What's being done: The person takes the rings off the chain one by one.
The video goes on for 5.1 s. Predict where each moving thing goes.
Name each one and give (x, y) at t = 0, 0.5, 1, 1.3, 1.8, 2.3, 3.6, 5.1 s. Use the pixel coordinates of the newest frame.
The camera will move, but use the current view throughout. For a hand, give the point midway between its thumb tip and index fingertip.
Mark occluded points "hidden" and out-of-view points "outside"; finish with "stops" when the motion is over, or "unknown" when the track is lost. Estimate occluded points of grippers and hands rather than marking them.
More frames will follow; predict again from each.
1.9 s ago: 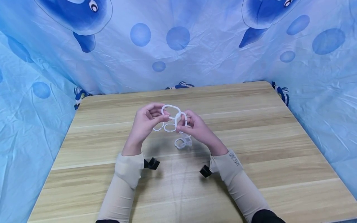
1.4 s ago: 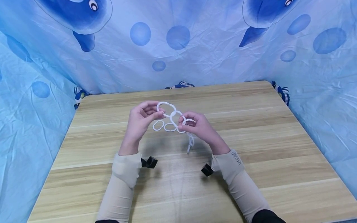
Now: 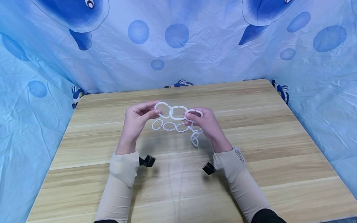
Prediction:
white plastic ring: (163, 110) (165, 112) (169, 114) (170, 115) (168, 117) (167, 117) (167, 118) (163, 119)
white plastic ring: (178, 113) (179, 113) (178, 116) (176, 118) (174, 120) (174, 120) (174, 121) (176, 122)
left hand: (156, 106) (158, 108) (161, 110) (162, 111) (161, 112) (160, 112) (160, 114) (157, 115)
right hand: (182, 115) (182, 115) (181, 117) (179, 118) (177, 120) stops

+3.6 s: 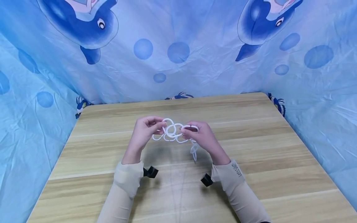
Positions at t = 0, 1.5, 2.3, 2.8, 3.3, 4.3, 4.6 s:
white plastic ring: (169, 127) (165, 128) (156, 124) (151, 127) (154, 136) (159, 146) (160, 147)
left hand: (162, 123) (159, 123) (149, 118) (143, 121) (146, 132) (151, 144) (152, 146)

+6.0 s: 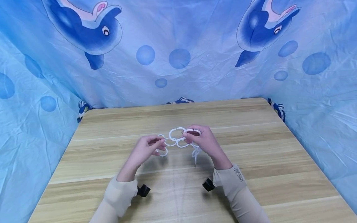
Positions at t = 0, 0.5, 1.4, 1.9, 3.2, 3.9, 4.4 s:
white plastic ring chain: (192, 140) (191, 140) (191, 139) (188, 139) (191, 132) (192, 134) (192, 135)
white plastic ring: (178, 134) (177, 134) (178, 129) (175, 124) (170, 120) (175, 125) (176, 128)
white plastic ring: (192, 132) (192, 132) (192, 132) (187, 134) (184, 125) (182, 128) (182, 129)
left hand: (161, 142) (170, 140) (171, 131) (166, 124) (162, 120) (167, 123) (169, 124)
right hand: (180, 135) (179, 135) (179, 132) (177, 134) (184, 127) (182, 129) (182, 131)

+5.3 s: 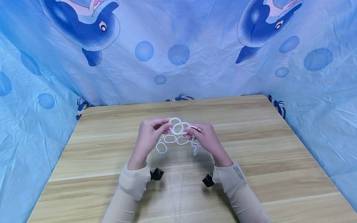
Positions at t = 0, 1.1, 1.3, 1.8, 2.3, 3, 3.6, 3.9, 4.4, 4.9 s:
white plastic ring: (176, 126) (176, 127) (176, 127) (174, 128) (173, 128) (173, 131) (175, 140) (174, 142) (174, 146) (174, 147)
white plastic ring: (182, 128) (182, 129) (183, 127) (184, 124) (186, 122) stops
left hand: (169, 122) (168, 122) (168, 122) (167, 124) (166, 126) (166, 129) (168, 138) (168, 140) (168, 143) (169, 146)
right hand: (181, 131) (181, 131) (182, 130) (183, 127) (185, 125) stops

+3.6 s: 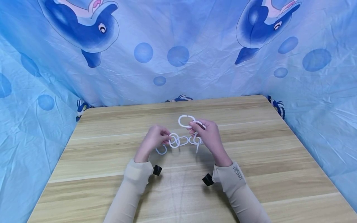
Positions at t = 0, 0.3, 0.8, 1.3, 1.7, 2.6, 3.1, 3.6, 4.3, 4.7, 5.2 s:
white plastic ring chain: (195, 129) (195, 129) (195, 130) (194, 130) (195, 130) (193, 129) (192, 130) (188, 130) (186, 128) (187, 126) (189, 126)
white plastic ring: (174, 141) (174, 143) (174, 147) (174, 148) stops
white plastic ring: (187, 121) (187, 121) (186, 122) (186, 122) (186, 122) (185, 122) (183, 123) (177, 121) (167, 116) (168, 118) (173, 123)
left hand: (168, 139) (167, 141) (168, 144) (169, 146) (169, 147) (175, 135) (176, 128) (169, 123) (159, 117) (160, 118) (165, 121)
right hand: (186, 124) (186, 124) (186, 124) (185, 124) (185, 124) (184, 125) (182, 127) (179, 130) (180, 130) (183, 127) (187, 124)

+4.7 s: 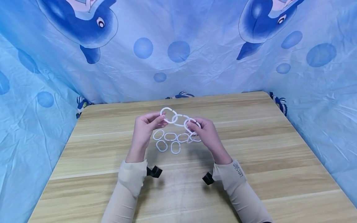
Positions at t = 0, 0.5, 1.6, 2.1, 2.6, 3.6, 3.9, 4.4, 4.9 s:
white plastic ring chain: (187, 124) (190, 123) (191, 124) (192, 124) (192, 124) (193, 123) stops
white plastic ring: (169, 115) (174, 120) (178, 123) (178, 123) (177, 123) (173, 118) (172, 117) (173, 119) (175, 122)
left hand: (160, 115) (166, 118) (169, 121) (170, 121) (170, 120) (165, 117) (164, 116) (165, 119) (167, 121)
right hand: (184, 125) (188, 122) (188, 121) (188, 122) (189, 121) (192, 121) stops

